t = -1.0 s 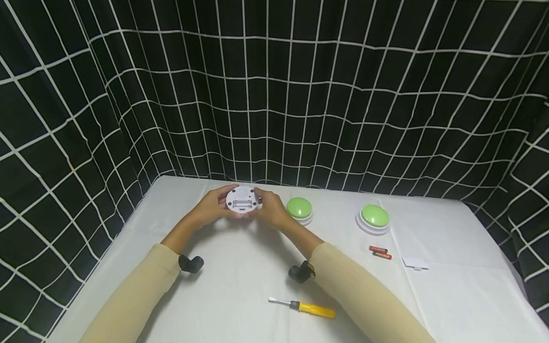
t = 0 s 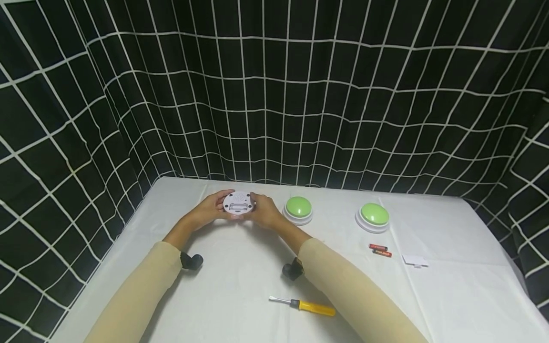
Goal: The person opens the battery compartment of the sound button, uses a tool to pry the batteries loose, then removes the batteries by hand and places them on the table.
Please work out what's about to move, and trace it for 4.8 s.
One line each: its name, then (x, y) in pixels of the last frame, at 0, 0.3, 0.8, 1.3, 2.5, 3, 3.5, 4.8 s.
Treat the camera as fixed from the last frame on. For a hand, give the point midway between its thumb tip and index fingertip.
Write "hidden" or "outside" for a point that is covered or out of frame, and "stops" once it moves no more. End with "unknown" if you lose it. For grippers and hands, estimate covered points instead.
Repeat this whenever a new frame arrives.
green and white sound button: (298, 210) (298, 210) (298, 210) (298, 210) (299, 209) (300, 211) (304, 214) (298, 237)
left hand: (250, 200) (250, 199) (245, 195) (278, 195) (305, 207) (305, 207) (308, 210) (305, 227)
right hand: (258, 202) (260, 201) (272, 198) (298, 196) (312, 204) (311, 206) (314, 208) (315, 226)

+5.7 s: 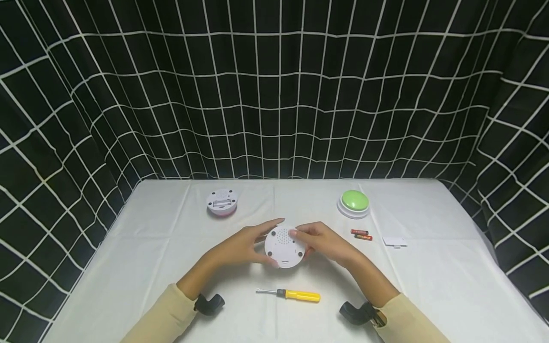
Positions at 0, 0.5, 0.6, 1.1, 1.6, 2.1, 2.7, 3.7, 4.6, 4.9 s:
left hand: (292, 233) (291, 240) (290, 240) (293, 244) stops
right hand: (300, 231) (299, 235) (299, 236) (298, 238) (304, 233) (295, 241) (295, 250) (296, 255) stops

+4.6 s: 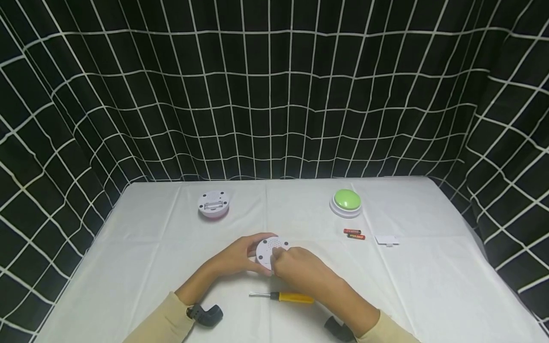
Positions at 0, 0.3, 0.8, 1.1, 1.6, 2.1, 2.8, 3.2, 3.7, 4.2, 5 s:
white battery cover: (272, 260) (271, 260) (271, 260) (270, 260) (270, 260) (269, 257) (268, 256) (268, 257) (271, 249) (291, 247) (333, 249)
right hand: (291, 255) (291, 257) (286, 255) (287, 252) (291, 252) (292, 252) (292, 252) (292, 250) (297, 243) (310, 240) (342, 243)

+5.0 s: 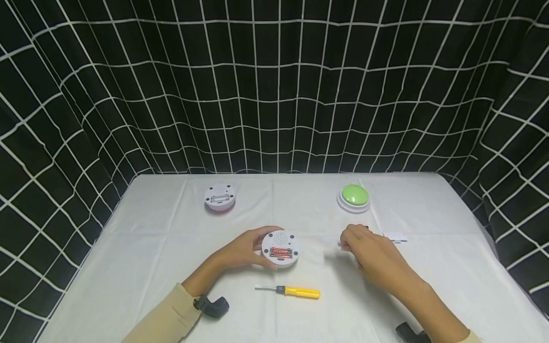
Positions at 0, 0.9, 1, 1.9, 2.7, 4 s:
white battery cover: (341, 245) (387, 250) (388, 250) (392, 251) (393, 249) hidden
right hand: (350, 239) (392, 247) (396, 248) (404, 250) (403, 246) (371, 237)

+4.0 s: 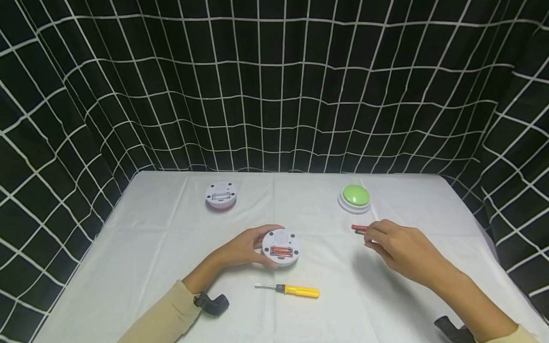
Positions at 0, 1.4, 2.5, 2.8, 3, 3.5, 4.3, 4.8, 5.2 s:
yellow-handled screwdriver: (288, 290) (288, 290) (293, 292) (290, 287) (292, 284) (295, 273) (308, 240) (318, 232) (320, 235)
right hand: (372, 237) (308, 279) (309, 281) (309, 278) (310, 277) (306, 269) (314, 238) (323, 229) (326, 232)

